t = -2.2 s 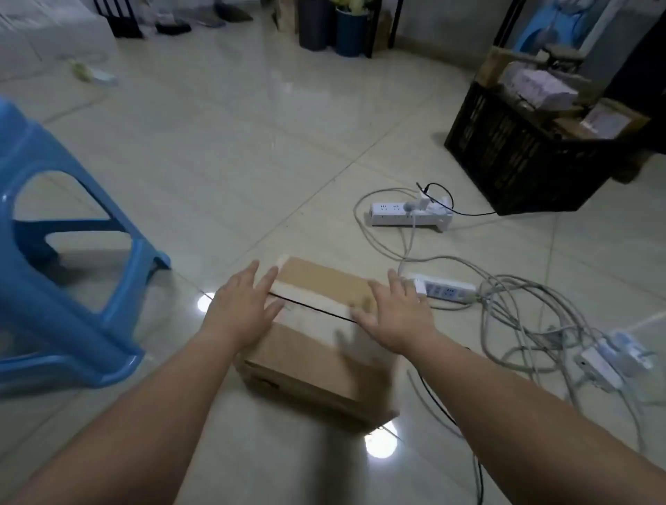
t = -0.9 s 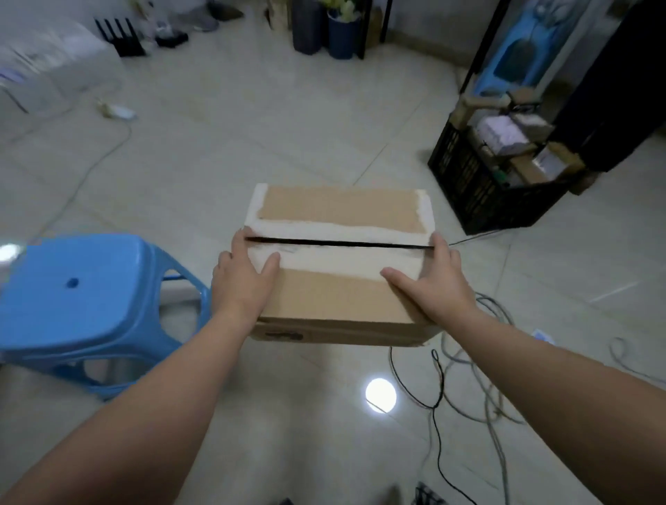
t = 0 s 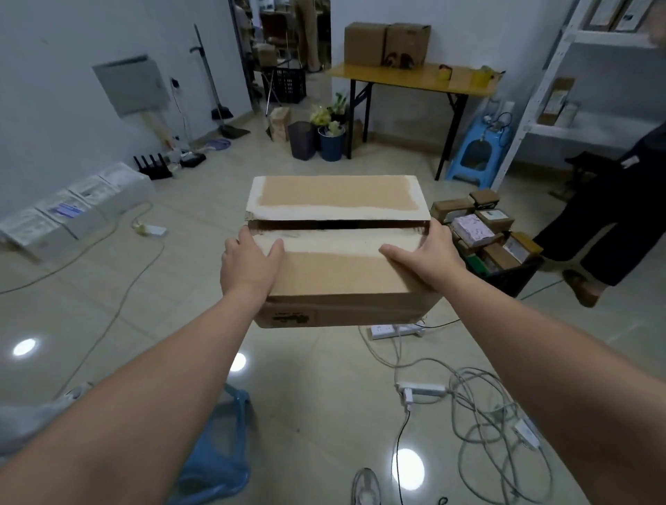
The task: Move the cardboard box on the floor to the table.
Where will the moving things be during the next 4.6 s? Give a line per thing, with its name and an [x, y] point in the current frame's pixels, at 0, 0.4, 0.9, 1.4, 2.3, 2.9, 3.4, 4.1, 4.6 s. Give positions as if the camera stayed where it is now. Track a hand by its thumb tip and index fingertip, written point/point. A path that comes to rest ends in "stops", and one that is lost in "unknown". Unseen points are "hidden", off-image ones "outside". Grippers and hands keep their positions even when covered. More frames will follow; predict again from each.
cardboard box with white-edged flaps: [339, 248] [356, 196] [328, 145] [346, 113] [372, 77] [413, 55] [420, 45] [423, 57] [424, 58]
left hand: [278, 237]/[245, 225] [308, 190]/[284, 169] [294, 139]/[279, 126] [318, 106]/[308, 97] [354, 68]/[349, 62] [394, 48]/[390, 43] [404, 37]/[400, 32] [411, 48]/[404, 47] [437, 46]/[437, 45]
right hand: [382, 244]/[420, 220] [387, 195]/[416, 181] [351, 143]/[376, 139] [362, 112]/[385, 110] [383, 73]/[405, 75] [424, 50]/[445, 49] [430, 40]/[448, 41] [433, 50]/[448, 53] [457, 58]/[459, 60]

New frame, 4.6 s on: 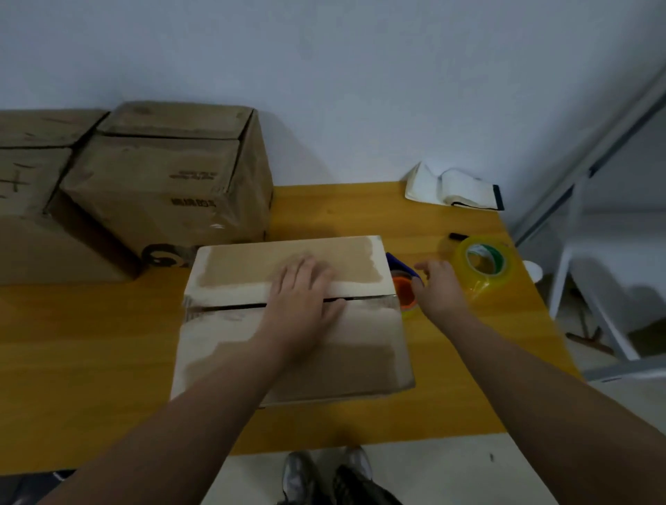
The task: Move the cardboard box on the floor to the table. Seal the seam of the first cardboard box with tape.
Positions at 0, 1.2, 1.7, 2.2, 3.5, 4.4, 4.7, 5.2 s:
blue and orange tape dispenser: [404, 283] [336, 193] [256, 243] [260, 250] [261, 293] stops
left hand: [342, 296]/[331, 262] [334, 237]/[310, 207] [161, 254]/[196, 237] [172, 233]/[177, 248] [151, 302]/[147, 316] [187, 322]/[139, 322] [191, 300]/[199, 294] [225, 348]/[229, 266]
right hand: [415, 273]/[417, 265] [361, 212]/[375, 202] [220, 269]/[237, 192] [216, 297]/[229, 203] [235, 312]/[212, 267] [234, 312]/[212, 272] [233, 313]/[212, 273] [235, 320]/[218, 271]

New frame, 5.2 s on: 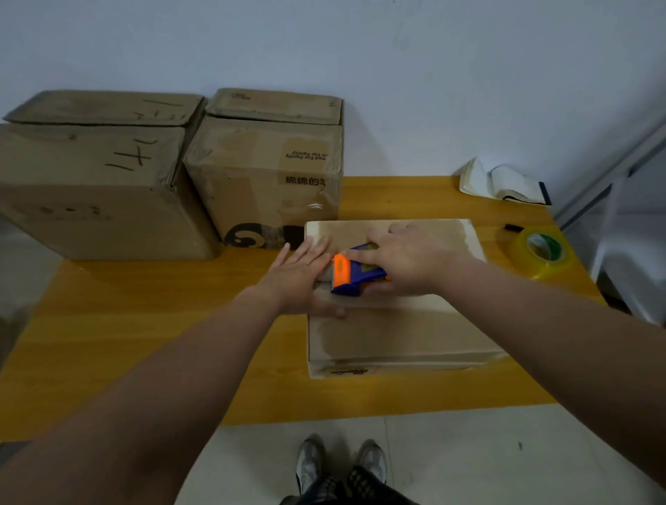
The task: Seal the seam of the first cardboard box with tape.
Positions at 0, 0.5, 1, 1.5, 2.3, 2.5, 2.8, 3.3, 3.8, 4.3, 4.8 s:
blue and orange tape dispenser: [362, 272] [462, 257] [472, 262] [595, 267] outside [661, 253] [662, 261] outside outside outside outside
left hand: [347, 313]/[338, 241] [347, 311]/[336, 243] [351, 311]/[338, 244] [438, 304]/[402, 237] [423, 298]/[400, 242] [424, 298]/[400, 240] [424, 299]/[401, 242] [481, 304]/[443, 246] [497, 300]/[459, 242] [501, 295]/[461, 241] [494, 287]/[464, 237]
right hand: [360, 286]/[339, 243] [449, 273]/[427, 230] [444, 278]/[424, 238] [460, 272]/[430, 240] [522, 257]/[496, 220] [527, 265]/[502, 232] [534, 269]/[510, 235] [528, 277]/[503, 245] [540, 265]/[511, 233] [528, 272]/[504, 241] [559, 274]/[530, 239]

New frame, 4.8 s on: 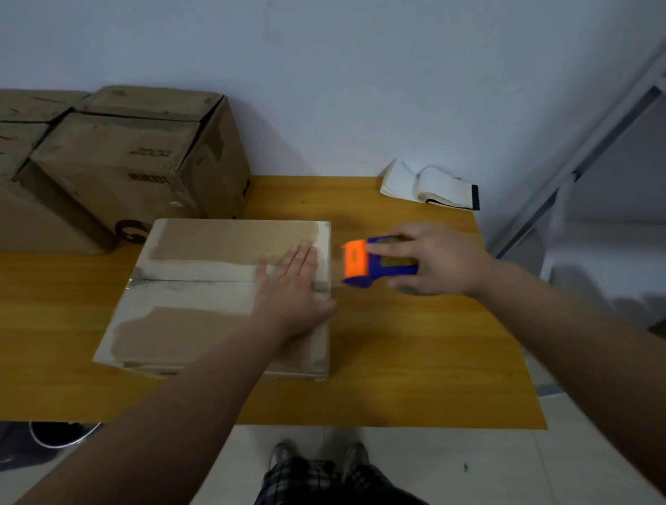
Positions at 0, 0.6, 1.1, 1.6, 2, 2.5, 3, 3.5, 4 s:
blue and orange tape dispenser: [379, 262] [390, 286] [365, 299] [392, 296] [392, 312] [399, 310] stops
left hand: [337, 296]/[315, 241] [339, 283]/[332, 243] [338, 279]/[332, 244] [336, 286]/[328, 248] [336, 288]/[327, 249] [336, 286]/[328, 249] [336, 286]/[328, 248] [334, 288]/[327, 249] [316, 291]/[309, 252]
right hand: [389, 285]/[368, 246] [391, 297]/[373, 271] [378, 287]/[379, 283] [379, 280]/[397, 262] [384, 291]/[393, 280] [353, 250]/[333, 280] [334, 260]/[332, 268] [351, 279]/[360, 274] [331, 286]/[348, 274]

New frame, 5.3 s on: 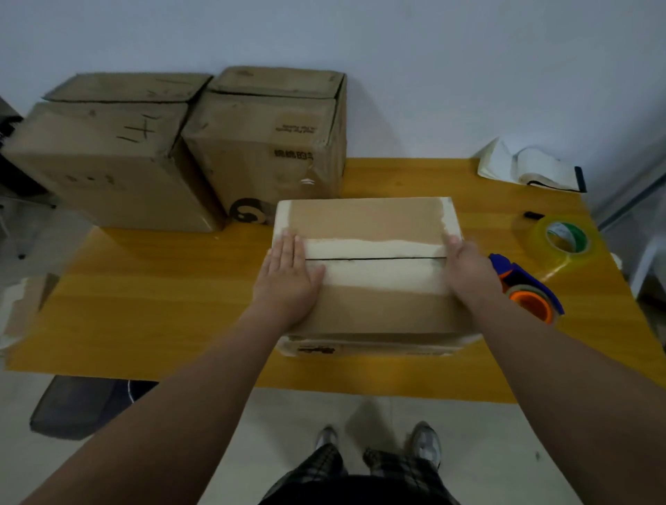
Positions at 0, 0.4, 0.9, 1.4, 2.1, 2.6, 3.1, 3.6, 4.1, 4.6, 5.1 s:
cardboard box with white-edged flaps: [369, 275] [359, 292] [336, 298] [396, 317] [429, 252] stops
blue and orange tape dispenser: [524, 292] [524, 292] [524, 292] [524, 292] [516, 292] [558, 278] [572, 235] [512, 270] [457, 303] [444, 306] [440, 304]
left hand: [320, 261]/[295, 234] [284, 242]/[258, 240] [438, 343]/[416, 287] [516, 420]/[472, 328] [491, 326]/[491, 263] [507, 303]/[482, 275] [531, 183]/[527, 219] [373, 255]/[374, 263] [344, 290]/[319, 297] [336, 292]/[314, 301] [353, 299]/[333, 310]
right hand: [453, 233]/[466, 242] [443, 267]/[448, 277] [432, 271]/[435, 238] [478, 325]/[493, 286] [532, 305]/[536, 265] [559, 282]/[577, 261] [571, 256]/[592, 169] [506, 293]/[496, 220] [455, 314]/[431, 263] [442, 317]/[419, 267] [440, 316]/[419, 268]

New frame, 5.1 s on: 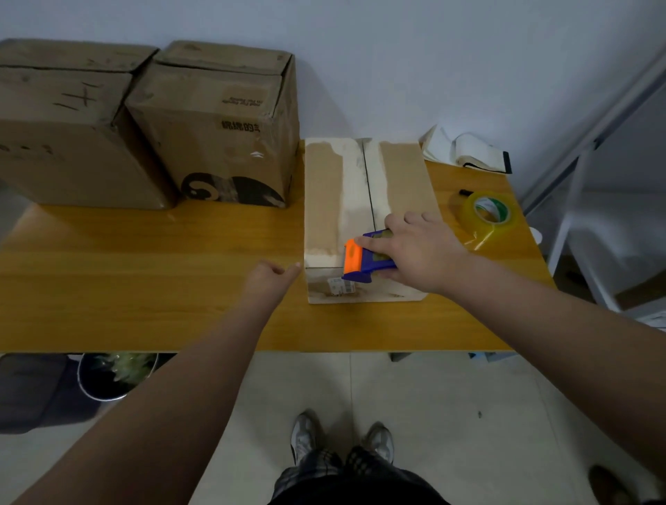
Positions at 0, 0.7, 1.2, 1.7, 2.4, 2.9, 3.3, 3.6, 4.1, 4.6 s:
blue and orange tape dispenser: [370, 257] [371, 259] [371, 258] [369, 257] [366, 254] [368, 254] [443, 249] [441, 252] [441, 253] [511, 247]
left hand: [298, 261]/[281, 274] [302, 260]/[252, 247] [295, 259]/[314, 267] [310, 279]/[325, 232] [311, 273]/[324, 243] [321, 273]/[332, 235] [306, 263]/[335, 229] [312, 261]/[330, 230] [396, 276]/[402, 232] [405, 273]/[402, 232]
right hand: [370, 267]/[352, 226] [370, 266]/[351, 226] [371, 265]/[353, 227] [368, 263]/[350, 227] [368, 260]/[349, 223] [371, 271]/[348, 225] [439, 262]/[414, 218] [440, 264]/[415, 222] [439, 263]/[415, 223] [512, 265]/[488, 220]

